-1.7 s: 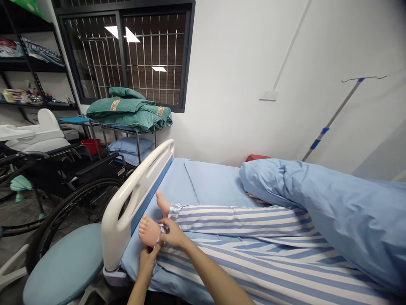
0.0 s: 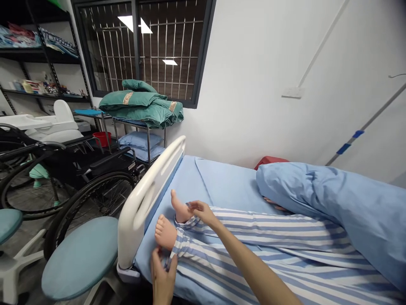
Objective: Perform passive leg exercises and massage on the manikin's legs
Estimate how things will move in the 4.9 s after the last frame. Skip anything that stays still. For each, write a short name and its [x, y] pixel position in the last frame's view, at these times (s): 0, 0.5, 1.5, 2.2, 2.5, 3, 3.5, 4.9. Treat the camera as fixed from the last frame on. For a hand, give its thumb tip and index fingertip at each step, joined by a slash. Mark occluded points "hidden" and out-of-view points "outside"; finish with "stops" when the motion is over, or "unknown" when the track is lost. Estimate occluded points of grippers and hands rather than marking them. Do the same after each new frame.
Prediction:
manikin leg in striped pajamas: [266, 229] [276, 223] [283, 215] [303, 192] [302, 192] [288, 204] [295, 205] [286, 203]
right hand: [193, 212]/[189, 206] [254, 249]/[254, 250] [246, 224]/[244, 225] [290, 210]/[285, 201] [288, 211]/[285, 200] [264, 217]/[265, 218] [266, 212]/[266, 214] [263, 214]/[260, 215]

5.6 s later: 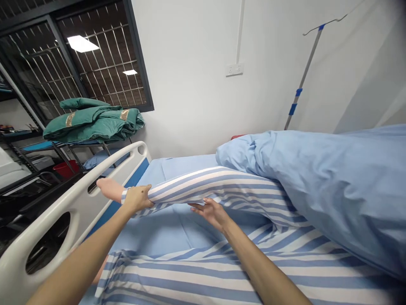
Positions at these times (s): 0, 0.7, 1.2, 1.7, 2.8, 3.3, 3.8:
manikin leg in striped pajamas: [216, 182] [223, 172] [216, 178] [200, 198] [190, 211] [185, 231] [185, 231]
manikin leg in striped pajamas: [219, 281] [219, 281] [219, 281] [219, 281] [219, 281] [202, 290] outside
left hand: [151, 202]/[150, 192] [189, 215]/[181, 210] [167, 213]/[163, 206] [145, 212]/[145, 202] [153, 235]/[153, 214] [125, 292]/[138, 267] [111, 270]/[124, 254]
right hand: [203, 200]/[202, 202] [217, 193]/[214, 185] [208, 200]/[206, 200] [194, 214]/[193, 215] [192, 239]/[193, 241] [186, 256]/[182, 242] outside

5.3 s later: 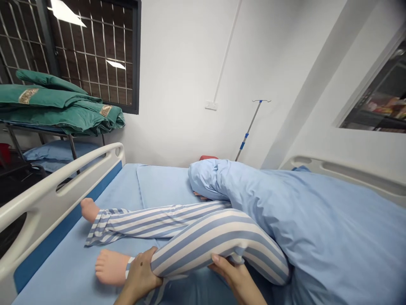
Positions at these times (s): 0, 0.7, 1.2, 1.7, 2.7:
manikin leg in striped pajamas: [228, 233] [190, 276] [190, 276] [226, 228] [207, 250]
left hand: [154, 279]/[157, 259] [86, 292]/[107, 265] [90, 301]/[108, 271] [160, 280]/[161, 260] [116, 291]/[130, 256]

